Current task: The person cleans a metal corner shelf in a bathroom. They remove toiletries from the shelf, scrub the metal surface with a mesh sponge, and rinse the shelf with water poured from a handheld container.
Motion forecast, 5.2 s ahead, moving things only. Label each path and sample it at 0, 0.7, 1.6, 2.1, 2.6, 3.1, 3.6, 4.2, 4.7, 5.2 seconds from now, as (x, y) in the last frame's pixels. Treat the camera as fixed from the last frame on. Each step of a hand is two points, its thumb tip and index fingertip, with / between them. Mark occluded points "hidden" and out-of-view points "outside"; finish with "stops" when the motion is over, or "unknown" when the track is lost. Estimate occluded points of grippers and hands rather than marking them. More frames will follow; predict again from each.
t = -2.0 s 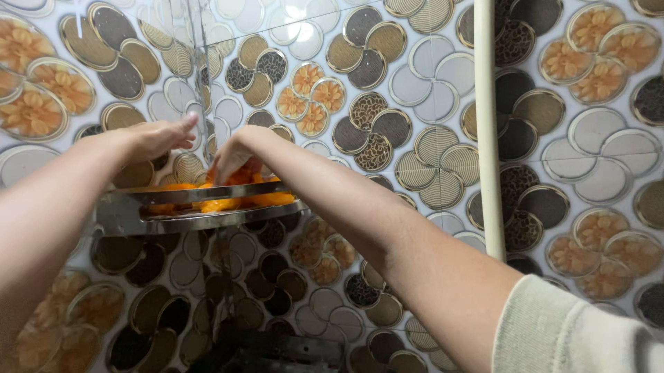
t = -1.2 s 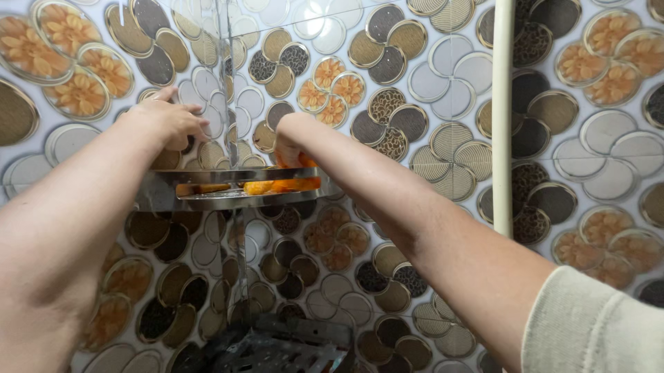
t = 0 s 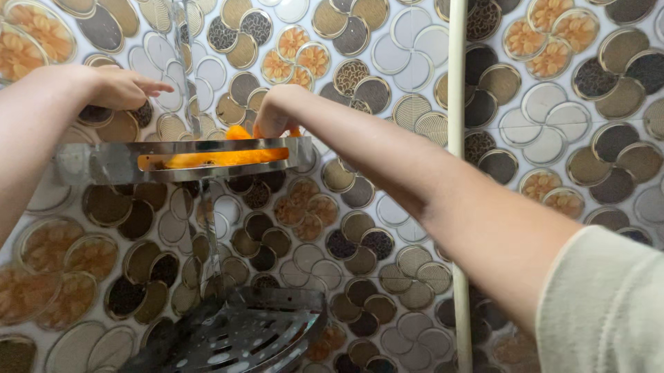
orange mesh sponge: (237, 150) (180, 155) (258, 150) (191, 142) (274, 94) (267, 97) (267, 97) (279, 61) stops
left hand: (129, 102)/(170, 90) (165, 83)/(182, 74) (178, 99)/(189, 100) (192, 77)/(201, 108) (254, 124)/(253, 130) (244, 132)/(246, 133) (243, 137)/(245, 137) (242, 153)/(251, 144) (248, 148)/(255, 146) (252, 158)/(256, 155)
right hand: (218, 149)/(224, 137) (166, 163)/(140, 151) (262, 148)/(257, 151) (201, 133)/(171, 130) (272, 62)/(260, 55) (268, 71)/(255, 60) (265, 72)/(252, 60) (313, 21)/(316, 14) (311, 25)/(310, 11) (305, 29)/(303, 13)

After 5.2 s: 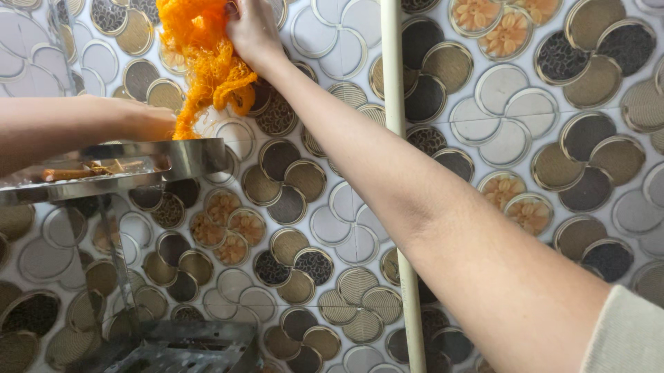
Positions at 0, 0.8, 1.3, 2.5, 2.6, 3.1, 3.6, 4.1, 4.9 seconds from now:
orange mesh sponge: (205, 57) (184, 80) (135, 92) (137, 133) (139, 135) (146, 101) (204, 109) (238, 359) outside
long golden-brown hair clip: (64, 174) (64, 174) (64, 174) (54, 138) (53, 135) outside hidden hidden outside
left hand: (183, 167)/(191, 163) (57, 182)/(44, 170) (75, 176)/(65, 167) (60, 153)/(52, 150) (55, 147)/(46, 144) (26, 83)/(4, 65) outside outside outside
right hand: (231, 14)/outside (203, 36)/(183, 12) (156, 60)/(126, 33) (160, 117)/(159, 102) (162, 117)/(159, 103) (171, 79)/(167, 53) (249, 83)/(260, 70) (276, 332)/(275, 317) outside

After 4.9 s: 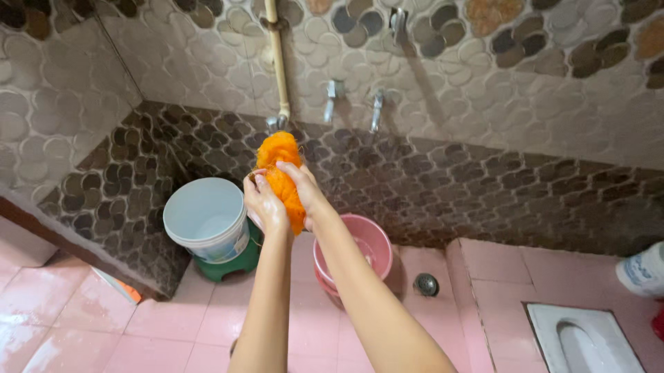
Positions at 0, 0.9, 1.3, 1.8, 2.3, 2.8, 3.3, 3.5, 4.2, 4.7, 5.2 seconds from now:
orange mesh sponge: (282, 178) (314, 214) (319, 219) (321, 226) (331, 231) (321, 229) (271, 211) (233, 197) outside outside outside
long golden-brown hair clip: (257, 173) (278, 210) (283, 212) (276, 216) (296, 214) (290, 211) (240, 197) (201, 185) outside outside outside
left hand: (258, 178)/(262, 175) (289, 208)/(286, 205) (299, 210)/(293, 205) (293, 224)/(264, 207) (308, 221)/(295, 208) (294, 226)/(286, 207) (247, 206)/(243, 196) (211, 194)/(207, 184) outside outside outside
right hand: (280, 165)/(275, 163) (311, 206)/(310, 189) (318, 209)/(318, 192) (322, 216)/(322, 200) (332, 221)/(333, 202) (321, 221)/(323, 205) (271, 200)/(274, 188) (231, 188)/(237, 176) outside outside outside

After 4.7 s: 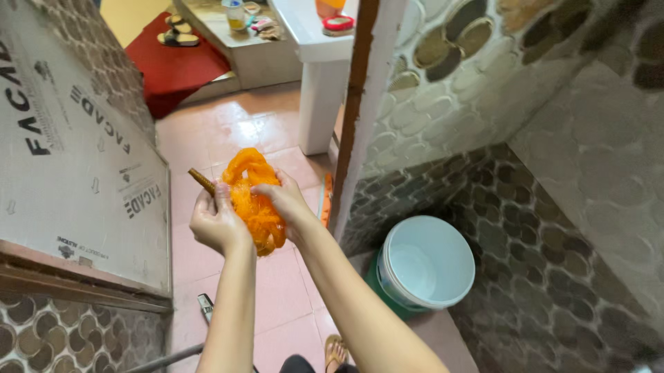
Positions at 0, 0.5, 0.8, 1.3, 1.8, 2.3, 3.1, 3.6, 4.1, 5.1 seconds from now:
orange mesh sponge: (254, 200) (199, 171) (172, 93) (243, 17) (317, 11) (320, 26) (283, 208) (354, 344) outside outside
long golden-brown hair clip: (203, 182) (143, 175) (121, 104) (219, 37) (287, 46) (323, 26) hidden hidden hidden hidden
left hand: (221, 187)/(211, 182) (160, 167)/(160, 171) (123, 101)/(134, 108) (222, 45)/(215, 31) (292, 48)/(289, 43) (313, 30)/(319, 28) (287, 184)/(303, 209) (358, 350)/(383, 347) outside outside
right hand: (255, 191)/(253, 172) (200, 158)/(202, 145) (171, 85)/(179, 73) (246, 9)/(259, 11) outside/(340, 0) (327, 19)/(338, 31) (281, 213)/(304, 223) (321, 345)/outside outside outside

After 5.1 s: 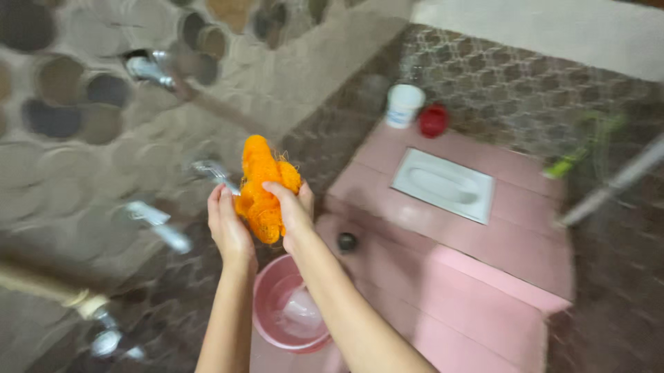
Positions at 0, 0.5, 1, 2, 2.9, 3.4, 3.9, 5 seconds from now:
orange mesh sponge: (265, 191) (189, 247) (188, 367) outside hidden hidden hidden hidden
left hand: (225, 194)/(226, 184) (177, 257)/(158, 266) outside outside unknown
right hand: (264, 184)/(274, 173) (190, 246)/(194, 233) (196, 361)/(185, 349) outside unknown

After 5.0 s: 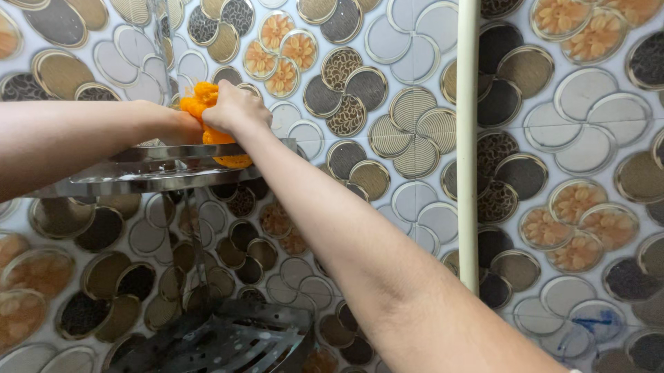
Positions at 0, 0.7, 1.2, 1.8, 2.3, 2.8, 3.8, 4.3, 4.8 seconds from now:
orange mesh sponge: (215, 122) (217, 128) (212, 130) (227, 130) (225, 129) (224, 123) (64, 104) outside hidden
small brown metallic hair clip: hidden hidden hidden hidden hidden (173, 132) outside outside hidden
left hand: (192, 151)/(196, 153) (192, 148)/(196, 148) (189, 142)/(194, 142) (195, 143)/(201, 141) (194, 141)/(202, 138) (168, 128)/(180, 128) (47, 95)/(33, 102) outside unknown
right hand: (197, 114)/(222, 92) (210, 124)/(226, 102) (210, 131)/(224, 109) (220, 128)/(236, 109) (221, 131)/(237, 111) (217, 130)/(241, 104) (73, 71)/(119, 63) outside unknown

